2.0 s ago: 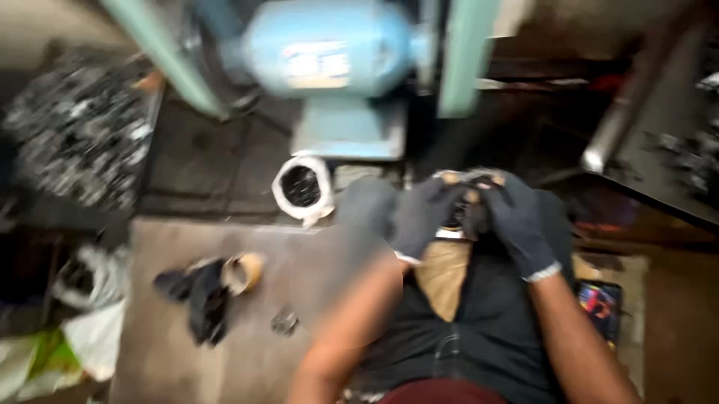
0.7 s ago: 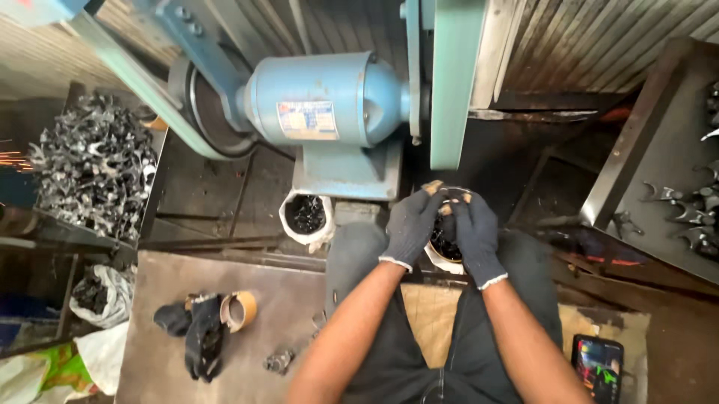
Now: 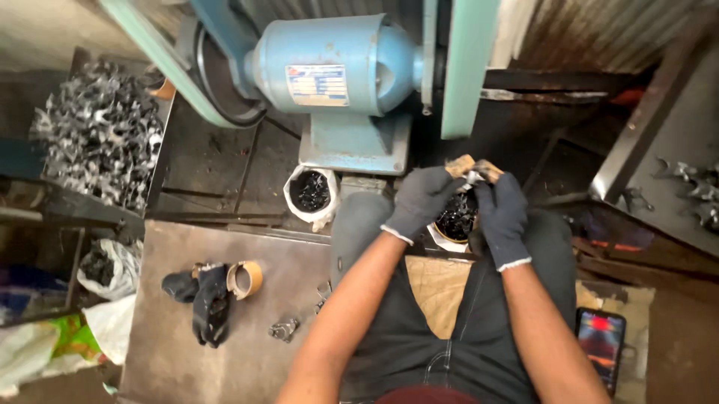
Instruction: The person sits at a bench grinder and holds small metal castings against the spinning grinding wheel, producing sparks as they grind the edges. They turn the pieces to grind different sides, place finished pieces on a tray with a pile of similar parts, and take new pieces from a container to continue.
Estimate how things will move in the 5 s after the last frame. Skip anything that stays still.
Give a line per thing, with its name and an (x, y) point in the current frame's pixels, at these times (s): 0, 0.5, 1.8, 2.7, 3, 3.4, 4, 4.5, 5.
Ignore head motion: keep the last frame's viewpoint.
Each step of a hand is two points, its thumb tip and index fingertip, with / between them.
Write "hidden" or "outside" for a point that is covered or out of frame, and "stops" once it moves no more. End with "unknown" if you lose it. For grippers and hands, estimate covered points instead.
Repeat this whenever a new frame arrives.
small metal fork casting: (473, 176) (456, 162) (472, 174) (442, 158) (445, 157) (457, 160) (457, 181) (465, 196) (446, 158)
left hand: (467, 181)/(460, 174) (449, 158)/(456, 162) (464, 182)/(456, 175) (441, 165)/(431, 180) (445, 162)/(436, 173) (457, 164)/(455, 173) (450, 186)/(448, 181) (458, 191)/(466, 197) (449, 154)/(449, 163)
right hand: (479, 182)/(483, 175) (464, 161)/(462, 157) (470, 181)/(471, 178) (457, 164)/(456, 162) (460, 163)/(458, 161) (475, 157)/(469, 155) (452, 205)/(465, 189) (460, 218)/(455, 184) (447, 160)/(440, 156)

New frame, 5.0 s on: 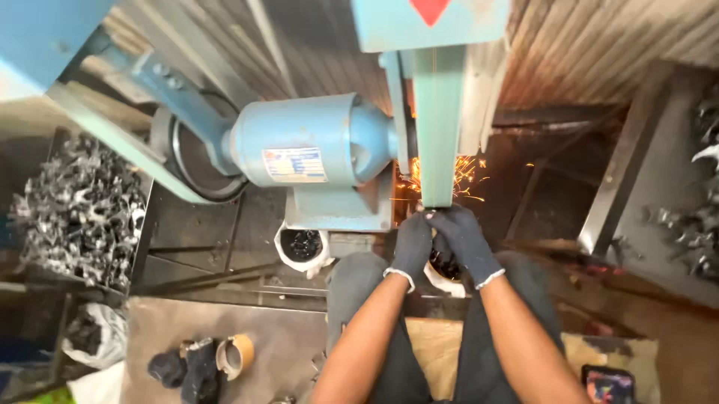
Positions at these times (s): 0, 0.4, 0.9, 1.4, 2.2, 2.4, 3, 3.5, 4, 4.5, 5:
small metal fork casting: (431, 212) (448, 228) (439, 213) (436, 216) (458, 223) (462, 195) hidden hidden hidden hidden hidden
small metal fork casting: (621, 247) (621, 247) (621, 247) (621, 247) (621, 247) (621, 247) (590, 227) (488, 247) (465, 254) (419, 214) (476, 223)
left hand: (434, 207)/(435, 214) (440, 233)/(428, 237) (437, 219)/(431, 215) (428, 219)/(437, 228) (442, 229)/(436, 238) (448, 222)/(456, 218) (454, 247)/(446, 238) (474, 263)/(472, 234) (456, 264)/(450, 244) (410, 215)/(407, 225) (459, 227)/(461, 222)
right hand: (432, 215)/(425, 210) (444, 246)/(445, 210) (434, 230)/(430, 209) (435, 226)/(425, 214) (459, 230)/(464, 209) (464, 201)/(466, 188) (570, 221)/(597, 214) (496, 250)/(510, 226) (470, 252)/(465, 241) (429, 219)/(426, 216) (482, 233)/(485, 226)

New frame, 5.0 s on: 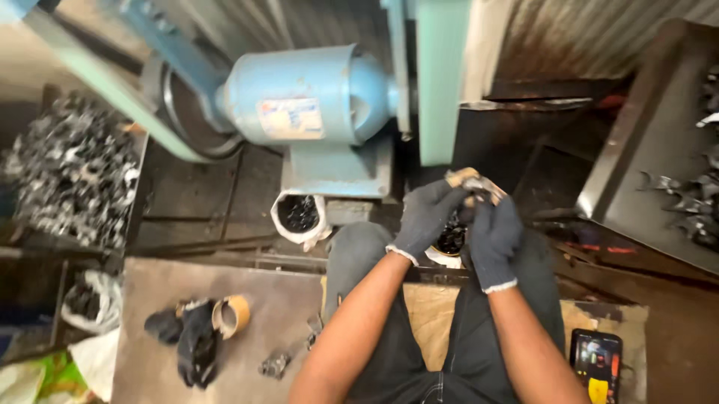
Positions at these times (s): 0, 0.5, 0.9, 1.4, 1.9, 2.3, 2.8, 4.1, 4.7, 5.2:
small metal fork casting: (476, 186) (441, 177) (459, 199) (438, 178) (451, 182) (440, 190) (450, 193) (454, 177) (450, 218) (434, 195)
left hand: (459, 191)/(461, 187) (432, 180)/(426, 192) (452, 200)/(443, 197) (431, 180)/(434, 192) (441, 181)/(441, 189) (437, 195)/(432, 179) (433, 204)/(430, 190) (454, 188)/(446, 199) (439, 208)/(434, 200) (430, 190)/(434, 198)
right hand: (481, 199)/(484, 193) (445, 179)/(446, 176) (464, 203)/(460, 191) (445, 183)/(447, 189) (456, 187)/(455, 183) (444, 196)/(454, 199) (450, 201)/(445, 194) (465, 169)/(463, 175) (444, 229)/(450, 193) (426, 201)/(421, 185)

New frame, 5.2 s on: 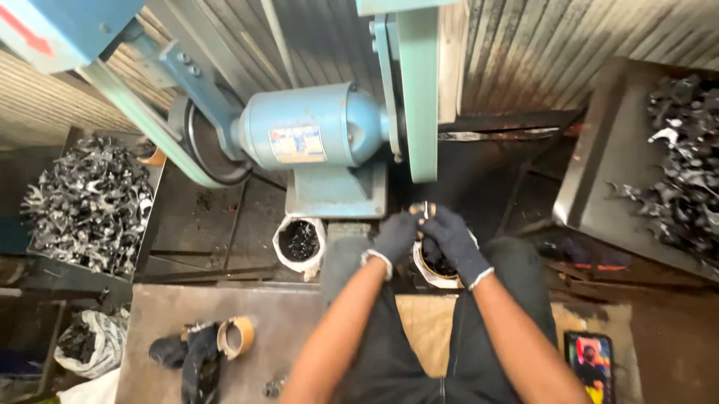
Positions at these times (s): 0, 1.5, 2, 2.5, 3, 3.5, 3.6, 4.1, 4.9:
small metal fork casting: (426, 211) (432, 215) (435, 203) (446, 203) (444, 197) hidden hidden hidden hidden
small metal fork casting: (627, 192) (627, 192) (627, 192) (627, 192) (627, 192) (619, 174) (602, 173) (447, 221) (438, 201)
left hand: (423, 209)/(426, 216) (423, 210)/(428, 214) (426, 209)/(428, 215) (435, 210)/(433, 216) (435, 217)/(434, 203) (468, 249)/(454, 250) (472, 240)/(466, 241) (441, 228)/(435, 206) (427, 202)/(426, 210)
right hand: (419, 217)/(414, 204) (430, 229)/(424, 209) (430, 216)/(424, 196) (450, 202)/(452, 189) (464, 194)/(473, 181) (614, 178)/(623, 180) (590, 169)/(607, 161) (453, 226)/(450, 222) (445, 204)/(444, 202)

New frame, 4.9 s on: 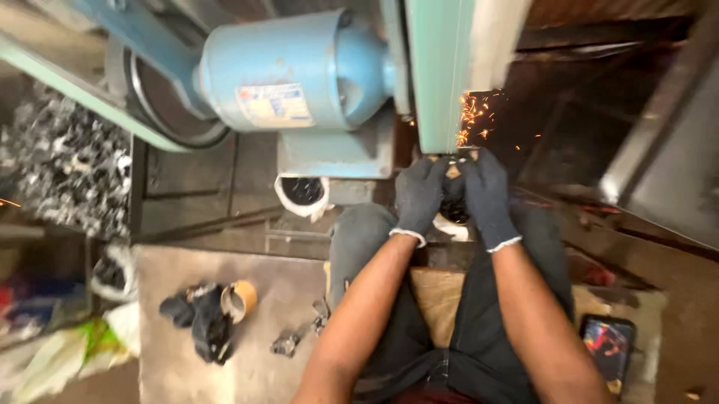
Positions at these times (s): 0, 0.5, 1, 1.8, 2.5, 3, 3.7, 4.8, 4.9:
small metal fork casting: (456, 160) (459, 172) (482, 157) (438, 159) (451, 158) (459, 180) (441, 155) (455, 199) (449, 210)
left hand: (442, 160)/(441, 167) (443, 174)/(434, 175) (468, 165)/(457, 170) (426, 159)/(435, 162) (448, 163)/(443, 157) (443, 186)/(444, 173) (432, 156)/(426, 165) (442, 192)/(439, 177) (446, 196)/(443, 190)
right hand: (464, 161)/(463, 157) (464, 178)/(461, 166) (483, 164)/(481, 152) (446, 157)/(445, 155) (454, 164)/(461, 160) (462, 183)/(457, 175) (449, 160)/(444, 155) (446, 212)/(461, 178) (447, 220)/(447, 194)

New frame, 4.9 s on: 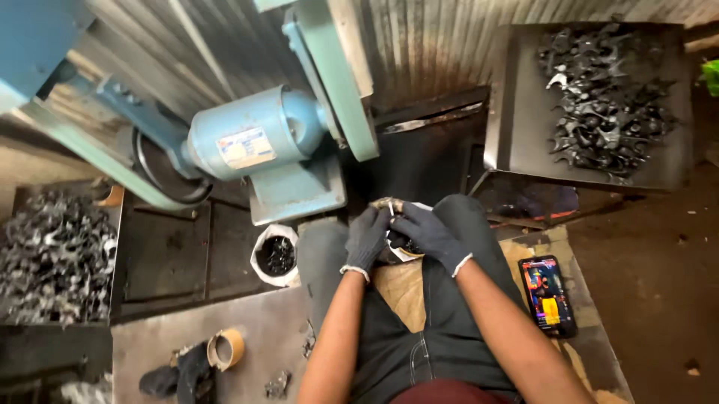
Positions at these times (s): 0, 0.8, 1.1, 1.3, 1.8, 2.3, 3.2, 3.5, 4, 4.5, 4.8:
small metal fork casting: (390, 210) (377, 185) (386, 188) (384, 185) (386, 197) (380, 183) (397, 161) hidden hidden hidden hidden
small metal fork casting: hidden hidden hidden hidden hidden hidden hidden hidden (569, 127) (403, 205) (408, 200)
left hand: (386, 204)/(385, 205) (376, 181)/(379, 184) (379, 194)/(378, 199) (377, 187)/(378, 189) (380, 196)/(381, 205) (377, 183)/(387, 184) (393, 188)/(398, 176) (388, 202)/(380, 200) (422, 215)/(418, 216) (396, 211)/(390, 201) (399, 209)/(396, 195)
right hand: (393, 223)/(388, 206) (377, 188)/(370, 187) (386, 203)/(376, 186) (383, 195)/(377, 181) (388, 214)/(378, 191) (380, 186)/(372, 182) (394, 153)/(393, 150) (433, 163)/(435, 151) (570, 119)/(574, 110) (412, 207)/(410, 188) (413, 210)/(408, 204)

